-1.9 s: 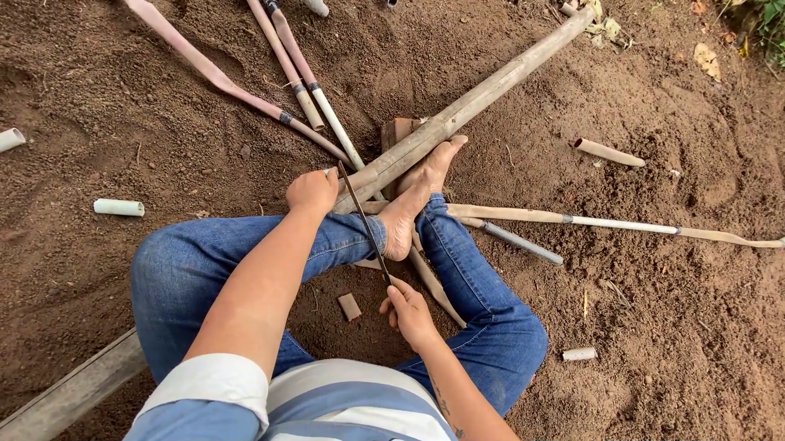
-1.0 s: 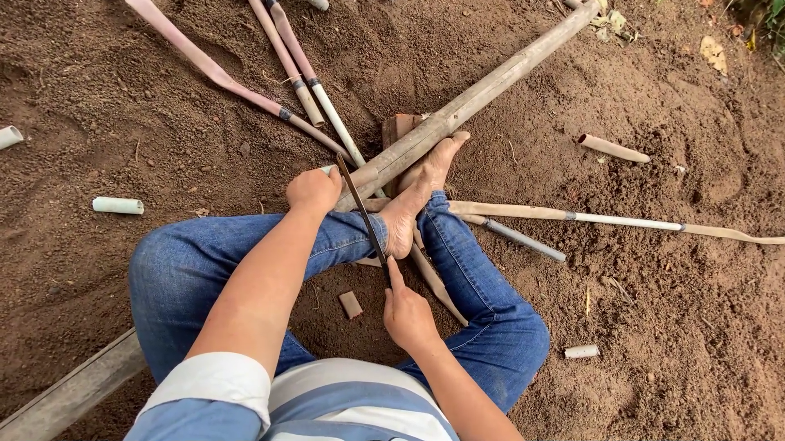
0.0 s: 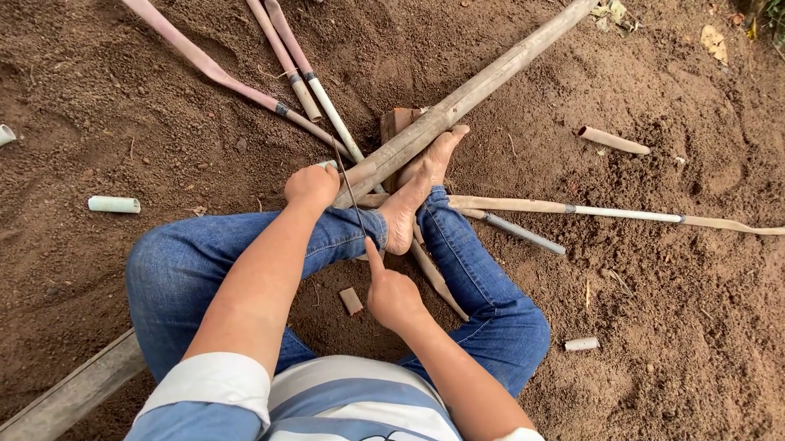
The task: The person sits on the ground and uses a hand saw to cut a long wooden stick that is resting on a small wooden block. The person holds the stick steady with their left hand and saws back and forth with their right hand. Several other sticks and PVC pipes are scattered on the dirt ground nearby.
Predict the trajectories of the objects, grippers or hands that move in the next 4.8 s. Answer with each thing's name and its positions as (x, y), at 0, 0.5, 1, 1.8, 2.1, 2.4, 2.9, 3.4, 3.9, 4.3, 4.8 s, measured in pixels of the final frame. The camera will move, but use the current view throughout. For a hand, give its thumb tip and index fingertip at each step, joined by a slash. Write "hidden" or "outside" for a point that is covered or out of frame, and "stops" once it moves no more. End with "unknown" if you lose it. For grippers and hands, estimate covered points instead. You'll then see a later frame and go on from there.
thin dark hand saw: (353, 202) (355, 199) (355, 198) (349, 185) (358, 207) (357, 207) (351, 187) (350, 192) (355, 196) (359, 205) (354, 196)
right hand: (378, 279)/(370, 240) (383, 273)/(377, 237) (381, 274)/(378, 238) (369, 270)/(371, 227) (376, 288)/(380, 247) (376, 290)/(377, 244) (368, 268)/(371, 224) (368, 266)/(370, 226) (373, 272)/(375, 232) (375, 288)/(381, 247) (367, 283)/(375, 239)

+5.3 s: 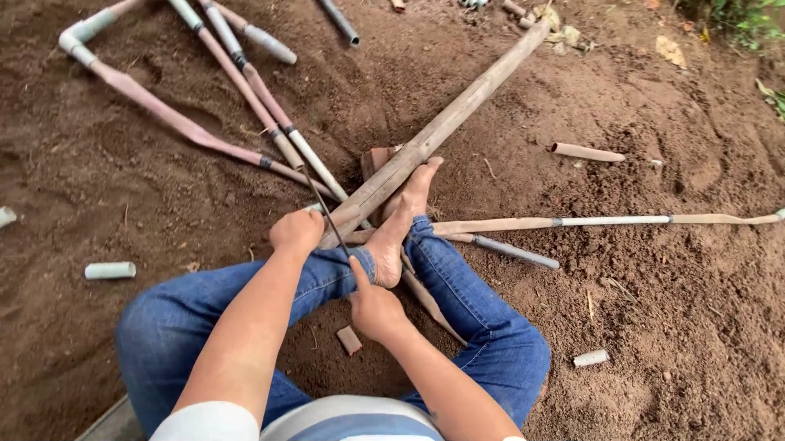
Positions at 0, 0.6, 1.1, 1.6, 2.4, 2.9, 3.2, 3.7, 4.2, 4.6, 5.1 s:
left hand: (306, 208)/(307, 230) (315, 209)/(312, 226) (310, 207)/(310, 227) (303, 212)/(298, 227) (299, 210)/(291, 230) (298, 211)/(290, 231) (298, 211)/(289, 232) (299, 213)/(290, 233) (302, 213)/(295, 234) (312, 215)/(303, 233) (319, 213)/(311, 232)
right hand: (357, 295)/(355, 259) (360, 295)/(360, 257) (353, 284)/(353, 246) (343, 290)/(343, 249) (350, 313)/(349, 269) (345, 310)/(347, 265) (344, 303)/(345, 258) (347, 311)/(347, 265) (350, 314)/(352, 269) (355, 324)/(361, 276) (356, 323)/(365, 273)

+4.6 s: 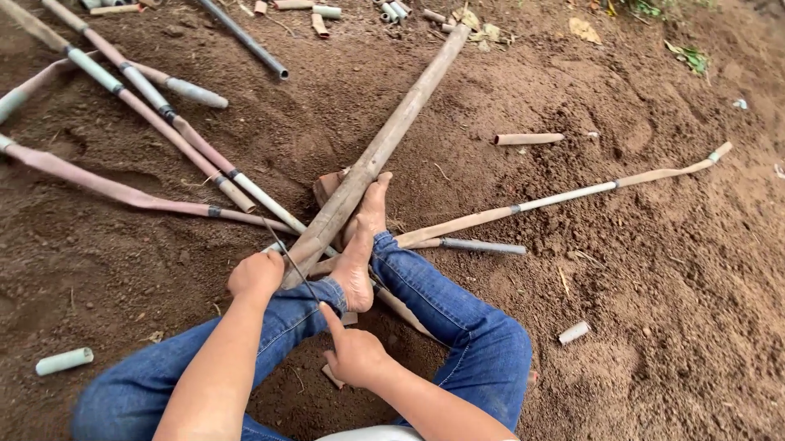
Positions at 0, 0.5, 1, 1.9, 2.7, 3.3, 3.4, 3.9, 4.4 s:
left hand: (270, 253)/(266, 272) (276, 250)/(274, 270) (275, 249)/(275, 270) (279, 252)/(278, 272) stops

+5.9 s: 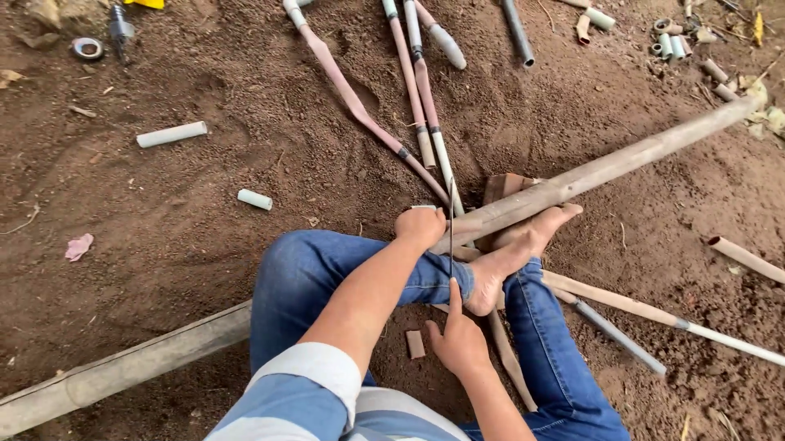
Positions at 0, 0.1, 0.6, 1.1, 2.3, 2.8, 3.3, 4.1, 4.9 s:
left hand: (438, 211)/(429, 226) (436, 211)/(428, 227) (435, 206)/(429, 226) (436, 211)/(430, 228) (431, 206)/(415, 219) (431, 204)/(415, 215) (432, 203)/(416, 214) (428, 205)/(410, 221) (422, 201)/(408, 216)
right hand: (432, 326)/(460, 282) (432, 327)/(460, 282) (441, 328)/(466, 283) (442, 335)/(468, 291) stops

